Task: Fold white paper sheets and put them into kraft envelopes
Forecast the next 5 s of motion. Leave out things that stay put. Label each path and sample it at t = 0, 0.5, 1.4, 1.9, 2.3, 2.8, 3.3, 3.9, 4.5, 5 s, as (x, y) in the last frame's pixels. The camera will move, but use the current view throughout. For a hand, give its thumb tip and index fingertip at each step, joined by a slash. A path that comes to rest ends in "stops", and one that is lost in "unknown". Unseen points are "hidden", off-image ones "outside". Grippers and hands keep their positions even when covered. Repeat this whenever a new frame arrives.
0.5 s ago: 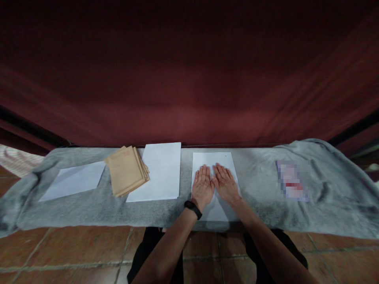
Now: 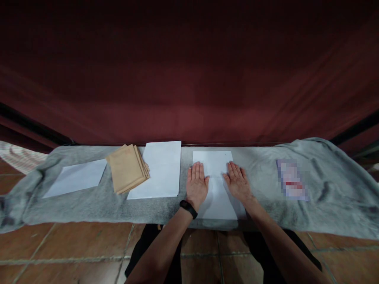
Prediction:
left hand: (208, 177)/(203, 165) (217, 178)/(215, 167) (205, 166)/(201, 157) (205, 168)/(199, 160) (215, 192)/(215, 178) (210, 197)/(203, 181) (215, 203)/(215, 186) (214, 182)/(214, 169) (204, 166)/(199, 158) (209, 168)/(206, 159)
right hand: (225, 176)/(228, 165) (225, 176)/(228, 164) (218, 164)/(218, 155) (223, 165)/(226, 156) (218, 189)/(216, 175) (230, 194)/(233, 178) (218, 202)/(217, 186) (220, 181)/(218, 170) (223, 163)/(226, 155) (217, 166)/(218, 157)

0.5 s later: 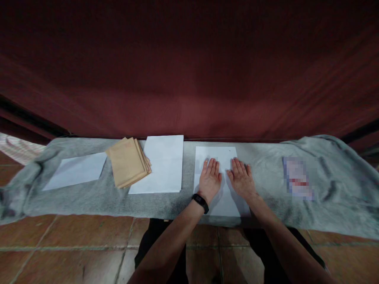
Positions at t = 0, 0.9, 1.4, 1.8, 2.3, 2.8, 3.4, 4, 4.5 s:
left hand: (221, 175)/(218, 163) (208, 161)/(204, 152) (208, 164)/(202, 155) (218, 189)/(218, 174) (213, 193)/(206, 178) (218, 200)/(218, 183) (218, 179)/(218, 166) (207, 162)/(202, 153) (212, 164)/(209, 154)
right hand: (229, 172)/(232, 161) (221, 160)/(222, 151) (227, 161)/(230, 152) (221, 186)/(220, 172) (233, 191)/(237, 175) (221, 199)/(220, 182) (224, 178)/(222, 167) (227, 160)/(230, 151) (220, 163)/(222, 152)

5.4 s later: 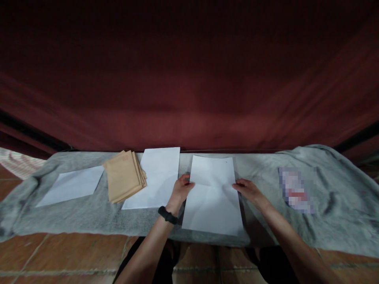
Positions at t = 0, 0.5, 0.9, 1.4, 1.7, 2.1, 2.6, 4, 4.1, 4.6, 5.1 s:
white paper sheet: (213, 191) (218, 148) (216, 177) (216, 188) stops
left hand: (197, 183)/(193, 179) (190, 165)/(187, 168) (196, 187)/(189, 192) (196, 195)/(196, 188) (214, 190)/(212, 177) (204, 187)/(197, 175) (215, 191)/(215, 177) (211, 192)/(211, 178) (212, 192)/(210, 178) (204, 192)/(198, 179) (213, 210)/(215, 192)
right hand: (233, 185)/(236, 189) (250, 163)/(251, 165) (238, 185)/(240, 189) (236, 186)/(235, 183) (214, 187)/(212, 177) (226, 185)/(230, 173) (214, 184)/(214, 174) (213, 190)/(213, 177) (214, 190)/(216, 177) (224, 189)/(229, 176) (213, 207)/(213, 189)

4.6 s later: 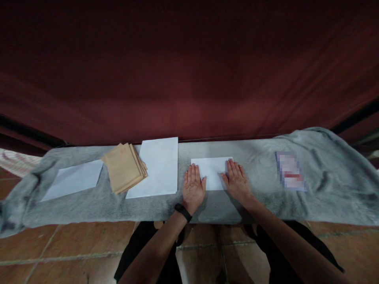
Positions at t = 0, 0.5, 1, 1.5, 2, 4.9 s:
left hand: (204, 179)/(197, 167) (212, 195)/(214, 178) (203, 193)/(197, 179) (211, 175)/(211, 163) (203, 172)/(195, 162) (217, 181)/(217, 166)
right hand: (222, 175)/(228, 162) (213, 191)/(212, 176) (229, 194)/(233, 179) (212, 171)/(212, 162) (223, 170)/(228, 159) (211, 170)/(209, 162)

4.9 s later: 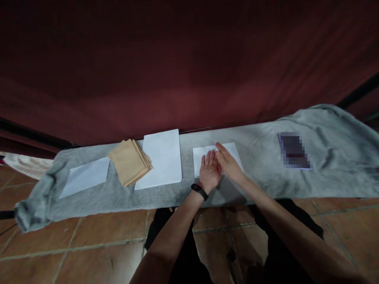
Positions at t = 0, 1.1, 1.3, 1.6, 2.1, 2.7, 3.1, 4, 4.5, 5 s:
white paper sheet: (217, 160) (217, 159) (216, 159) (218, 161) (233, 140) (220, 163) stops
left hand: (219, 167)/(219, 154) (211, 172)/(206, 160) (205, 170)/(199, 159) (203, 167)/(196, 154) (206, 156)/(204, 150) (205, 169)/(198, 152) (206, 166)/(204, 153) (210, 165)/(203, 153) (225, 173)/(225, 159) (225, 173)/(224, 160)
right hand: (213, 158)/(210, 150) (219, 172)/(221, 158) (223, 171)/(226, 157) (210, 181)/(214, 163) (236, 150)/(230, 147) (240, 164)/(241, 154) (221, 163)/(218, 154) (227, 162)/(231, 150) (225, 164)/(223, 153) (225, 165)/(225, 153)

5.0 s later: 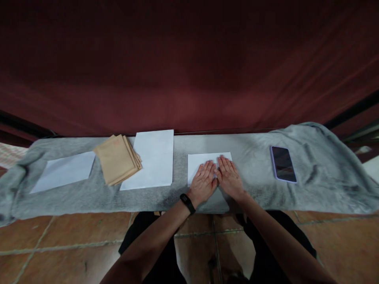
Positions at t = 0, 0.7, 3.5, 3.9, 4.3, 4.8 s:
left hand: (216, 180)/(217, 166) (208, 173)/(210, 161) (211, 179)/(209, 166) (209, 177)/(209, 164) (209, 172)/(210, 160) (204, 168)/(204, 157)

